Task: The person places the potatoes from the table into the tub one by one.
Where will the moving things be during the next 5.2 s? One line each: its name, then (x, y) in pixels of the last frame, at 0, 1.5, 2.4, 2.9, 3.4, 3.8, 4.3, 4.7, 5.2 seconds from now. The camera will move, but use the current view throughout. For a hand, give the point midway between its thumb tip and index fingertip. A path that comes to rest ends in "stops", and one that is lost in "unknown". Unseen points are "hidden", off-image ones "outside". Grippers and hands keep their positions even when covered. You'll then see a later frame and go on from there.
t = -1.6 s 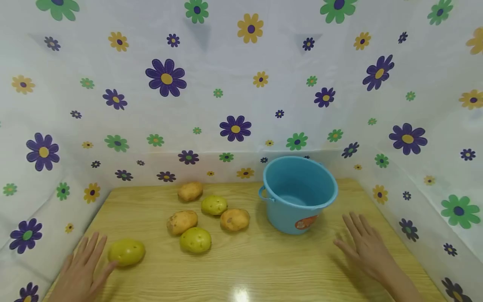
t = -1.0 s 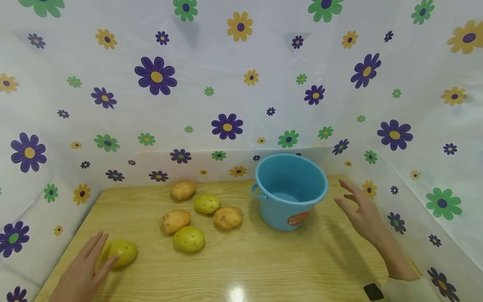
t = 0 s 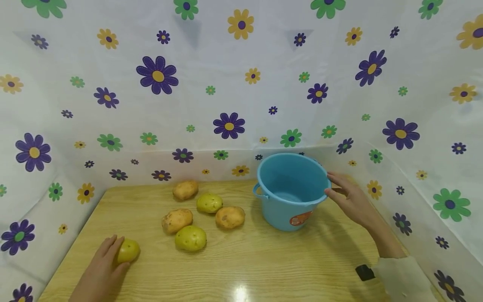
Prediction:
yellow-green potato: (127, 251) (154, 225) (203, 195) (223, 182) (246, 170) (265, 165) (282, 168) (284, 172) (285, 192)
left hand: (131, 247) (161, 221) (208, 193) (227, 180) (249, 168) (267, 163) (284, 166) (285, 170) (286, 173)
right hand: (324, 181) (324, 181) (323, 181) (321, 184) (319, 187) stops

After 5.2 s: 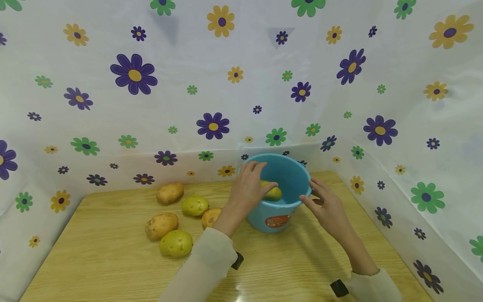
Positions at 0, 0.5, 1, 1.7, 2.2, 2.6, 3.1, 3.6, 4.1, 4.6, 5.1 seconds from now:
yellow-green potato: (271, 192) (265, 201) stops
left hand: (271, 173) (262, 168) (233, 168) (189, 185) (173, 200) (174, 215) (175, 231) (178, 239) (178, 239) (178, 237) (180, 233)

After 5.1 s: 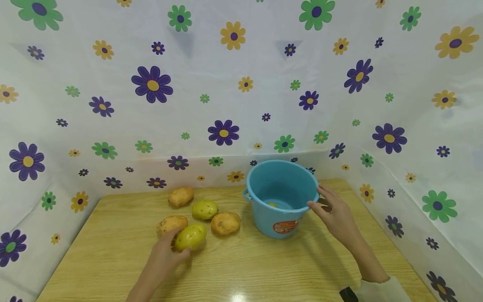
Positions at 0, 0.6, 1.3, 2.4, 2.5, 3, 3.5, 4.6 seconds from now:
yellow-green potato: (191, 237) (196, 221) (210, 195) (250, 172) (252, 171) (264, 169) (270, 173) (275, 200)
left hand: (190, 235) (196, 220) (209, 196) (248, 173) (251, 172) (262, 169) (269, 173) (258, 168)

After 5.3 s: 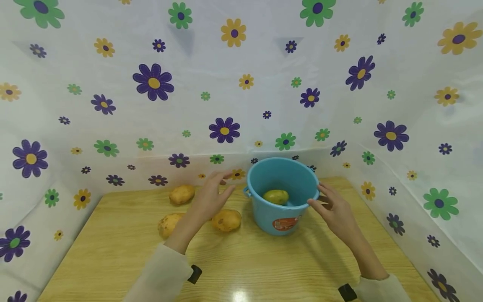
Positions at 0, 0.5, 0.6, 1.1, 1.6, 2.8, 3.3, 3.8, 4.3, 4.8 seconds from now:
orange-brown potato: (171, 225) (171, 225) (171, 225) (171, 225) (171, 225) (171, 225) (173, 225) (171, 225) (173, 222) (180, 214)
left hand: (236, 179) (213, 187) (208, 189) (184, 198) (170, 209) (171, 223) (172, 224) (170, 224) (172, 221) (179, 212)

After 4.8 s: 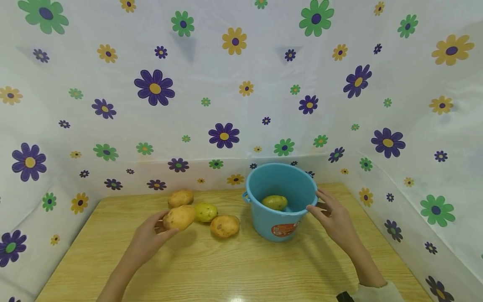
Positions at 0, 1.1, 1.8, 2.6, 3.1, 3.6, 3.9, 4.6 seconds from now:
orange-brown potato: (180, 218) (214, 194) (245, 182) (258, 176) (263, 189) (261, 200) stops
left hand: (178, 217) (212, 194) (241, 182) (254, 176) (255, 174) (250, 175) (245, 176) (227, 187)

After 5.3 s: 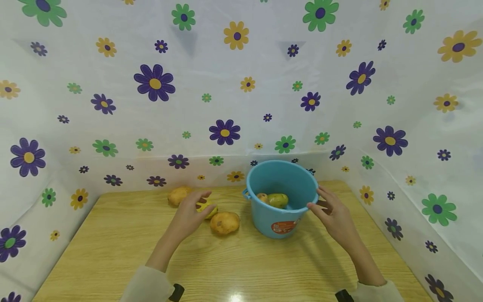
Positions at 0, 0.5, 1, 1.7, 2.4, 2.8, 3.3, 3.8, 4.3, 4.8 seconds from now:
orange-brown potato: (225, 223) (225, 223) (225, 223) (224, 221) (227, 218) (228, 220) (228, 222) (227, 212) (237, 193) (263, 182)
left hand: (215, 198) (214, 212) (218, 216) (222, 219) (226, 217) (227, 220) (225, 223) (225, 213) (233, 196) (259, 184)

